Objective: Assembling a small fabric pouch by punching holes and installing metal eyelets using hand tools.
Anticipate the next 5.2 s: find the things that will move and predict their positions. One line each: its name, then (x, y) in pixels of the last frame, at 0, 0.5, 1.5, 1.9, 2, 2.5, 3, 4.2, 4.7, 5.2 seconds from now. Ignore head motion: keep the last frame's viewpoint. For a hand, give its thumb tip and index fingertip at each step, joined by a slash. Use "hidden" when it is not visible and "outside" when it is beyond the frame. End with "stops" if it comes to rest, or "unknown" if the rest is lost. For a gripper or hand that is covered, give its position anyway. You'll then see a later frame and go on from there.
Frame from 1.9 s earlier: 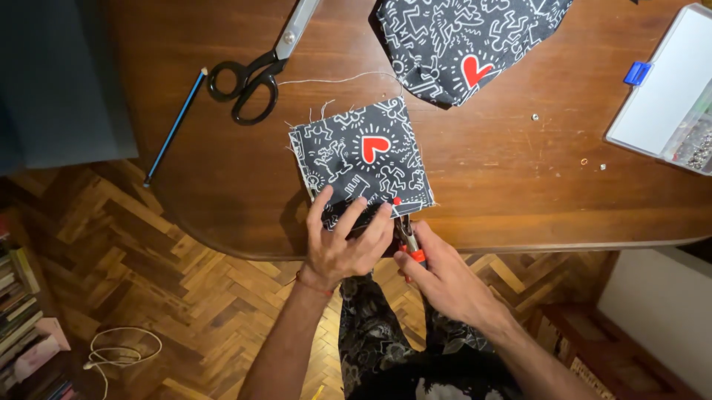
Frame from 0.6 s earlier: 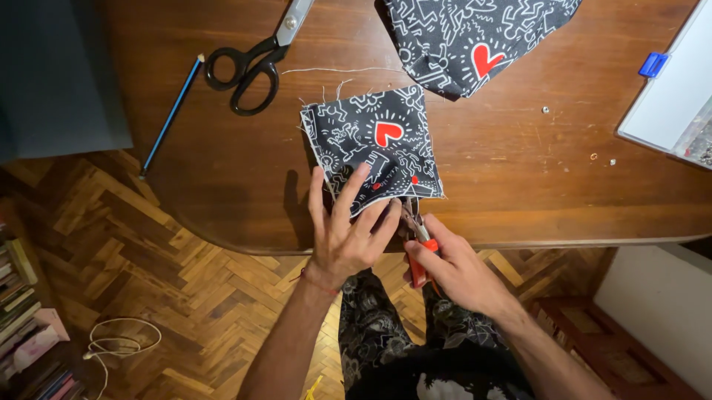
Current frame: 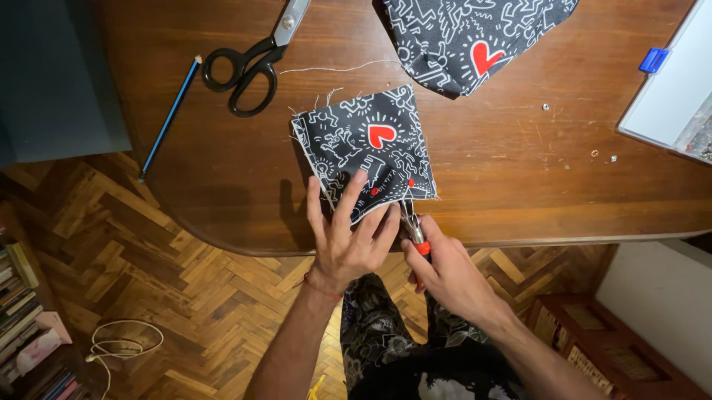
black patterned square fabric pouch with red heart: (366, 150) (364, 149) (363, 151) (360, 158) (353, 158) (364, 155) (424, 268) (567, 380) hidden hidden
red-handled eyelet pliers: (416, 236) (413, 233) (414, 228) (413, 229) (410, 226) (433, 220) (612, 284) outside outside hidden
left hand: (396, 202)/(397, 207) (395, 201)/(395, 207) (424, 287)/(425, 285) (436, 285)/(439, 303) (449, 279)/(428, 283) (429, 269)/(414, 259) (468, 375)/(374, 261) unknown
right hand: (402, 247)/(406, 248) (398, 241)/(404, 248) (396, 236)/(415, 241) (389, 239)/(418, 239) (387, 239)/(415, 238) (403, 222)/(425, 232) (489, 331)/(512, 330) outside outside unknown

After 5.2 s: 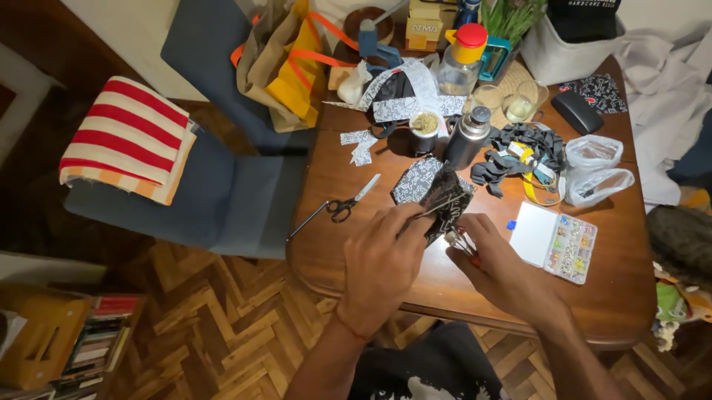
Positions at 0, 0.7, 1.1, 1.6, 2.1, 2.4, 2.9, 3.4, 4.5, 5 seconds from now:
black patterned square fabric pouch with red heart: (445, 200) (430, 208) (421, 209) (440, 220) (446, 226) (447, 224) (448, 237) (426, 249) (409, 241) (409, 241)
red-handled eyelet pliers: (463, 244) (481, 257) (477, 265) (525, 263) (521, 252) (521, 253) (511, 242) (540, 243) (537, 303) (552, 305)
left hand: (422, 220)/(431, 220) (429, 241)/(417, 217) (394, 224)/(396, 205) (427, 241)/(430, 231) (439, 244)/(447, 235) (438, 237)/(446, 231) (436, 236)/(442, 236) (406, 226)/(410, 227) (481, 281)/(486, 277) (478, 256)/(476, 255)
right hand: (455, 254)/(449, 227) (463, 257)/(450, 225) (472, 266)/(457, 233) (465, 248)/(472, 228) (462, 239)/(468, 227) (463, 238)/(470, 224) (453, 247)/(458, 231) (481, 262)/(495, 245) (524, 317)/(509, 298) (562, 300)/(528, 297)

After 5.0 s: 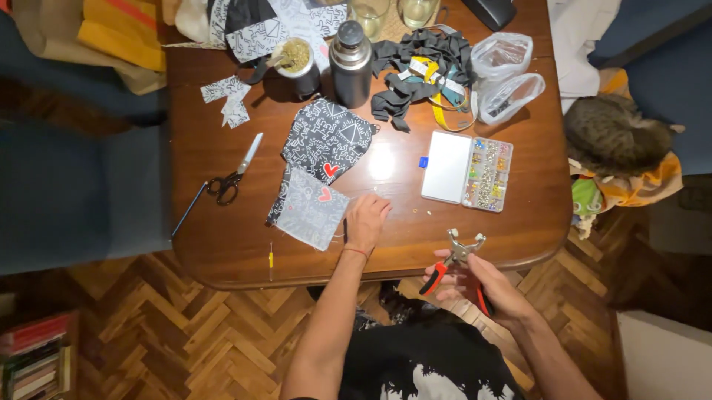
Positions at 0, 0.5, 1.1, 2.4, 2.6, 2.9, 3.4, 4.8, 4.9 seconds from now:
red-handled eyelet pliers: (458, 260) (453, 258) (450, 300) (397, 254) (390, 243) (385, 234) (368, 243) (388, 313) (387, 302)
left hand: (391, 207)/(388, 206) (413, 217)/(415, 219) (460, 322)/(454, 296) (406, 272)/(410, 256) (400, 258)/(402, 244) (389, 246)/(394, 234) (381, 246)/(374, 234) (372, 331)/(374, 305) (383, 322)/(378, 298)
right hand: (467, 255)/(436, 254) (463, 257)/(429, 254) (470, 305)/(478, 272) (409, 249)/(410, 242) (407, 240)/(408, 234) (403, 236)/(404, 230) (402, 228)/(404, 224) (408, 213)/(405, 212) (409, 212)/(406, 210)

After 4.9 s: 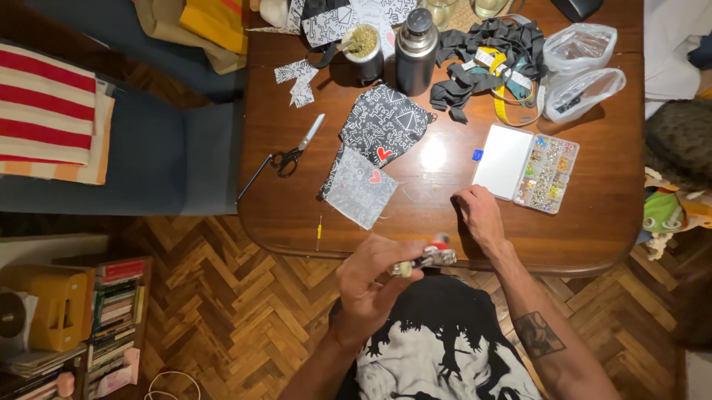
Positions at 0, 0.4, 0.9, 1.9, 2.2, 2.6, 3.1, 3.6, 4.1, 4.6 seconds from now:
red-handled eyelet pliers: (427, 257) (422, 247) (433, 250) (434, 252) (434, 260) (406, 273) (413, 267) (414, 269) (424, 281) (422, 293)
left hand: (421, 274)/(419, 252) (416, 260)/(424, 245) (427, 273)/(438, 252) (433, 267)/(433, 246) (436, 288)/(428, 234) (408, 283)/(416, 269) (422, 276)/(420, 257) (423, 281)/(417, 259) (429, 297)/(425, 260) (425, 305)/(423, 268)
right hand: (456, 199)/(454, 197) (475, 189)/(477, 180) (458, 257)/(464, 241) (445, 255)/(451, 231) (442, 255)/(440, 238) (466, 242)/(465, 231) (477, 203)/(482, 194) (478, 198)/(480, 199) (450, 245)/(450, 244) (434, 278)/(440, 260)

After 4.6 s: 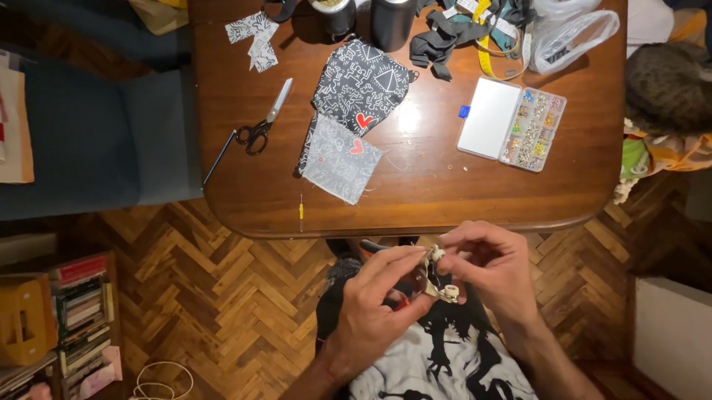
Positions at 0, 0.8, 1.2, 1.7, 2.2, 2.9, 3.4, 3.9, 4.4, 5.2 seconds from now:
red-handled eyelet pliers: (428, 281) (433, 286) (437, 292) (440, 301) (440, 300) (447, 297) (448, 292) (462, 307) (464, 305) (462, 301)
left hand: (432, 294)/(428, 255) (442, 307)/(437, 269) (450, 312)/(442, 275) (441, 316)/(439, 277) (453, 326)/(443, 286) (456, 312)/(447, 275) (455, 310)/(449, 274) (469, 323)/(464, 283) (472, 322)/(462, 283) (468, 315)/(463, 277)
right hand: (439, 262)/(443, 243) (441, 268)/(440, 251) (442, 277)/(447, 258) (449, 289)/(457, 279) (450, 285)/(466, 281) (466, 278)/(467, 269) (468, 271)/(469, 267) (482, 296)/(492, 292) (474, 293)/(489, 283) (474, 284)/(486, 279)

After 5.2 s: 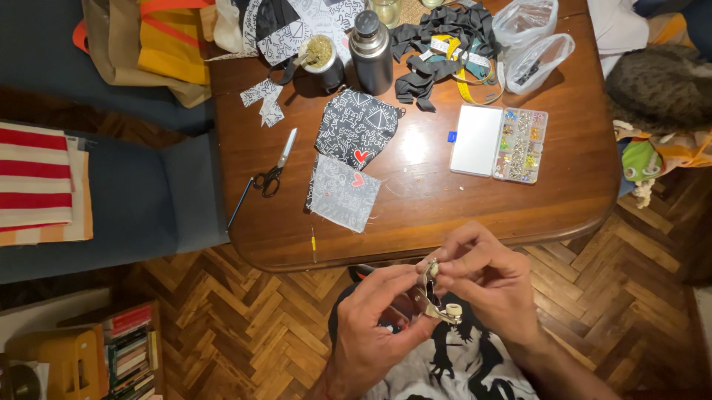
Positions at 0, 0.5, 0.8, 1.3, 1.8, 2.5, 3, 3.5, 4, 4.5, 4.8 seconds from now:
red-handled eyelet pliers: (427, 298) (422, 298) (421, 294) (393, 281) (370, 258) (379, 262) (400, 248) (401, 204) (401, 211) stops
small red eyelet ring: hidden hidden hidden hidden hidden (442, 188) (441, 186) (449, 204) (431, 233) (395, 311) (400, 358)
left hand: (436, 311)/(427, 276) (426, 307)/(419, 276) (432, 313)/(426, 276) (406, 293)/(401, 259) (379, 267)/(373, 247) (383, 266)/(381, 253) (405, 256)/(398, 236) (402, 206)/(407, 200) (416, 231)/(421, 224) (378, 324)/(385, 318) (383, 375)/(389, 359)
right hand: (437, 282)/(444, 276) (436, 277)/(428, 265) (424, 278)/(417, 260) (476, 200)/(457, 197) (433, 198)/(438, 185) (443, 195)/(448, 181) (443, 188)/(442, 185) (452, 212)/(451, 202) (436, 243)/(442, 239) (402, 323)/(412, 313) (402, 356)/(417, 344)

